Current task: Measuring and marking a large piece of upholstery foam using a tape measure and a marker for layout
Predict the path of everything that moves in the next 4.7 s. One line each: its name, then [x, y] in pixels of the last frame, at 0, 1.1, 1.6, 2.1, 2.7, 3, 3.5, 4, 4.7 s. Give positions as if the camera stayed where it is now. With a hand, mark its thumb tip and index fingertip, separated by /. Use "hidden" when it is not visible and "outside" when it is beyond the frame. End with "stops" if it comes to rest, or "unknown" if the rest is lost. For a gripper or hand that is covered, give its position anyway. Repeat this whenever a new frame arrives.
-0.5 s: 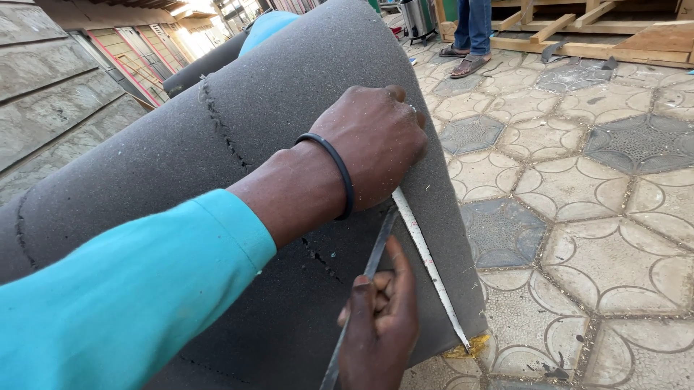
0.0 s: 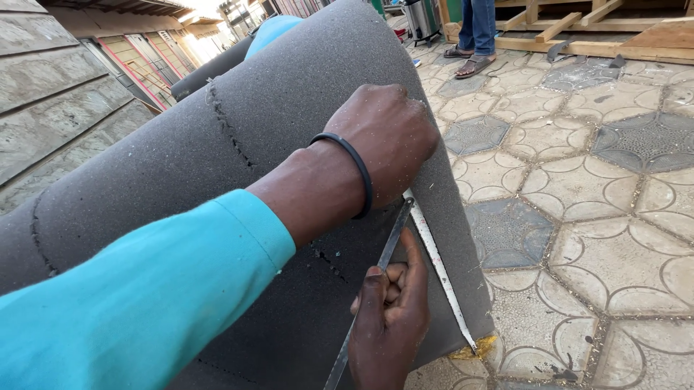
tape measure with white blade: [425, 238] [424, 238] [361, 267] outside outside outside outside outside outside
thin metal hacksaw blade: [372, 282] [362, 323] outside outside outside outside outside outside outside
left hand: [405, 141]/[399, 157] [426, 132]/[426, 145] [325, 186]/[326, 205] outside outside outside outside outside outside
right hand: [379, 269]/[406, 229] [354, 330]/[389, 299] outside outside outside outside outside outside outside

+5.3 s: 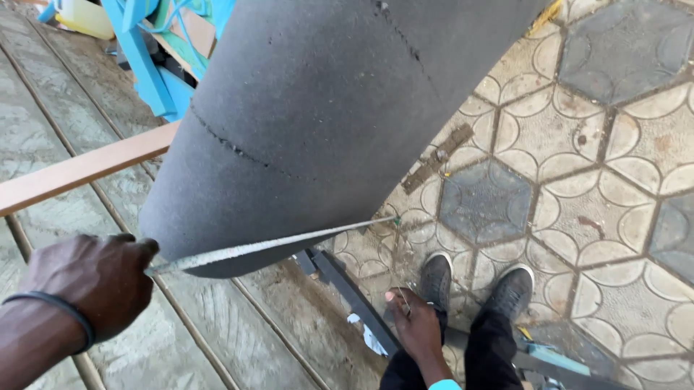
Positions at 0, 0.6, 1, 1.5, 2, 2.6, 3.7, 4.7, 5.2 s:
tape measure with white blade: [249, 249] [242, 255] [239, 252] [254, 240] [251, 241] [259, 240] [250, 245] [247, 245] [295, 236]
thin metal hacksaw blade: [406, 303] [426, 296] [423, 298] [417, 300] [420, 297] [440, 298] [371, 282] [308, 253] [305, 252]
left hand: [141, 274]/[141, 268] [140, 273]/[141, 272] [134, 274]/[131, 269] [149, 258]/[146, 259] [147, 265]/[142, 262] [145, 259]/[144, 260] [142, 267]/[139, 259] [128, 270]/[126, 268] [234, 242]/[245, 232]
right hand: [389, 299]/[389, 295] [412, 295]/[414, 292] [409, 298]/[409, 297] [405, 301]/[405, 298] [408, 295]/[407, 295] [427, 296]/[424, 296] [373, 295]/[373, 287] [310, 271]/[309, 263] [309, 272]/[307, 264]

